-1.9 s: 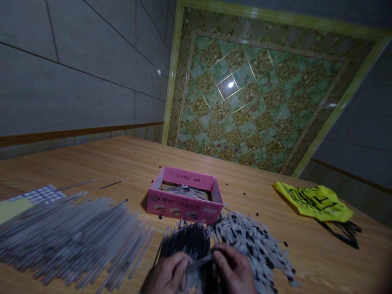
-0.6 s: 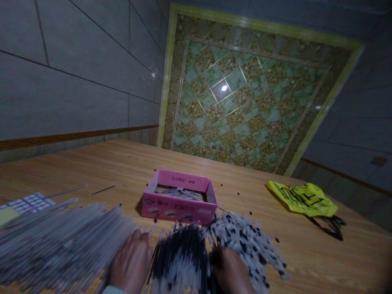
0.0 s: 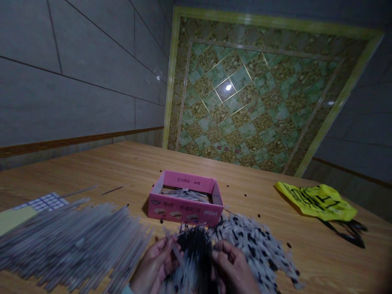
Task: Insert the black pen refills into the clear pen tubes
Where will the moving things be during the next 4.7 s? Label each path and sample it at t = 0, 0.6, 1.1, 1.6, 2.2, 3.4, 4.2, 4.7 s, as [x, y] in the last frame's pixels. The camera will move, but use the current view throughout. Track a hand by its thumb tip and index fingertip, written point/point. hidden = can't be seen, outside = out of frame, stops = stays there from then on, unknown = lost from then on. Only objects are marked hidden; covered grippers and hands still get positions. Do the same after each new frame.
black pen refill: [213, 263] [189, 272] hidden hidden hidden hidden hidden hidden
left hand: [176, 241]/[176, 239] [176, 240]/[175, 240] [171, 249]/[173, 241] [167, 249]/[169, 241] [170, 250]/[173, 245] [172, 249]/[175, 245] [177, 246]/[174, 245] [180, 246]/[173, 245]
right hand: [213, 252]/[213, 260] [199, 289]/[202, 287] [214, 248]/[214, 248] [227, 261]/[223, 260] [230, 245]/[226, 246] [206, 250]/[204, 242] [196, 265]/[197, 260] [197, 265]/[195, 265]

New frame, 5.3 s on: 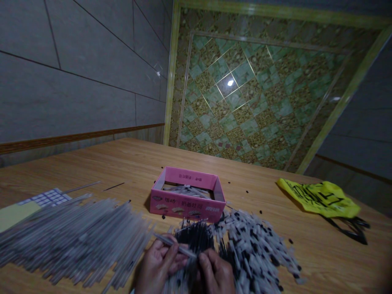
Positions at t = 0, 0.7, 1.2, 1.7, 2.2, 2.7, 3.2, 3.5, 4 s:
right hand: [203, 253]/[201, 275] [201, 256]/[201, 276] [200, 258]/[202, 269] [199, 261]/[200, 266] [214, 250]/[216, 265] [234, 273]/[231, 270] [228, 258]/[227, 261] [208, 267]/[208, 269] [223, 252]/[223, 252]

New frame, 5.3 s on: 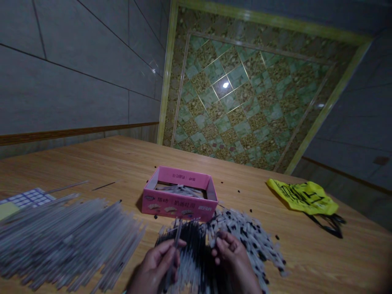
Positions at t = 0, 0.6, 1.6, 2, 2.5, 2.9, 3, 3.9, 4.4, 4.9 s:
clear pen tube: [175, 249] [180, 255] [187, 256] [186, 260] [183, 265] [182, 267] [182, 265] hidden hidden hidden
clear pen tube: hidden hidden hidden hidden hidden hidden hidden [140, 235] [168, 239] [174, 247]
translucent pen cap: [219, 236] [212, 244] [204, 247] [201, 253] [197, 260] [195, 262] [194, 260] hidden hidden hidden
left hand: [176, 246]/[184, 245] [182, 258]/[191, 250] [185, 261]/[191, 258] [180, 264]/[189, 261] [180, 267]/[186, 276] [181, 270]/[186, 282] [182, 266]/[187, 277] [133, 237]/[139, 232] [171, 242]/[173, 240] [180, 252]/[179, 251]
right hand: [215, 239]/[215, 238] [212, 238]/[211, 239] [207, 245]/[205, 240] [203, 253]/[202, 250] [202, 256]/[198, 259] [199, 257]/[196, 263] [199, 253]/[196, 257] [209, 192]/[207, 188] [220, 233]/[218, 234] [227, 252]/[223, 250]

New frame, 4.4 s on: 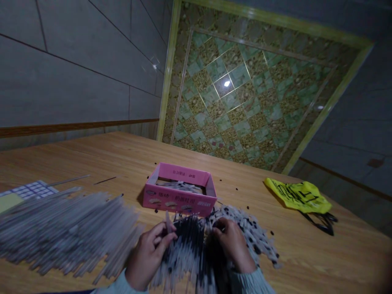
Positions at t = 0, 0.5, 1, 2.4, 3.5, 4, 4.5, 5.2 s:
clear pen tube: [169, 231] [175, 239] [176, 240] [163, 230] stops
black pen refill: hidden hidden [213, 247] [177, 254] hidden hidden hidden hidden
left hand: [172, 234]/[174, 232] [180, 243]/[180, 243] [181, 242]/[180, 243] [165, 222]/[165, 223] [159, 234]/[160, 227] [160, 234]/[161, 227] [160, 234]/[162, 227] [164, 233]/[162, 229]
right hand: [218, 228]/[216, 229] [224, 246]/[220, 244] [207, 255]/[211, 251] [194, 280]/[199, 282] [227, 250]/[223, 246] [214, 246]/[211, 244] [208, 230]/[206, 225] [204, 230]/[201, 224]

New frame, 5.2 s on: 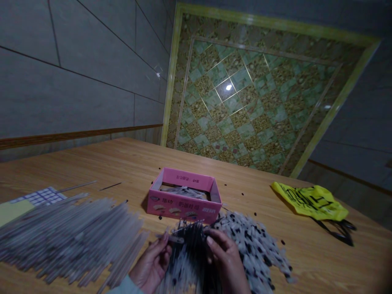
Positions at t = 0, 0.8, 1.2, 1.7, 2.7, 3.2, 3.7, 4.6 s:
left hand: [168, 241]/[167, 236] [174, 237]/[171, 238] [174, 236]/[169, 240] [174, 237]/[168, 240] [175, 238]/[170, 242] [175, 238]/[169, 243] [174, 238]/[170, 243] [169, 234]/[174, 229]
right hand: [209, 238]/[206, 231] [195, 252]/[194, 248] [196, 253]/[194, 250] [197, 250]/[195, 249] [198, 249]/[198, 264] [194, 256]/[194, 257] [194, 253]/[195, 256] [226, 240]/[217, 231]

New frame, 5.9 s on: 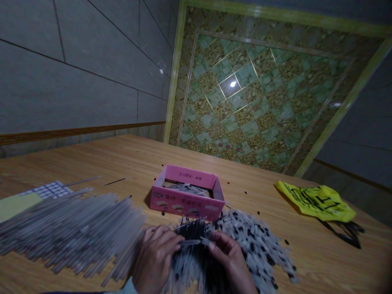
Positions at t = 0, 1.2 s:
clear pen tube: [183, 243] [183, 252]
translucent pen cap: [206, 242] [197, 248]
left hand: [176, 244]/[188, 241] [177, 252]/[186, 254]
right hand: [211, 245]/[210, 240] [202, 249]/[198, 243]

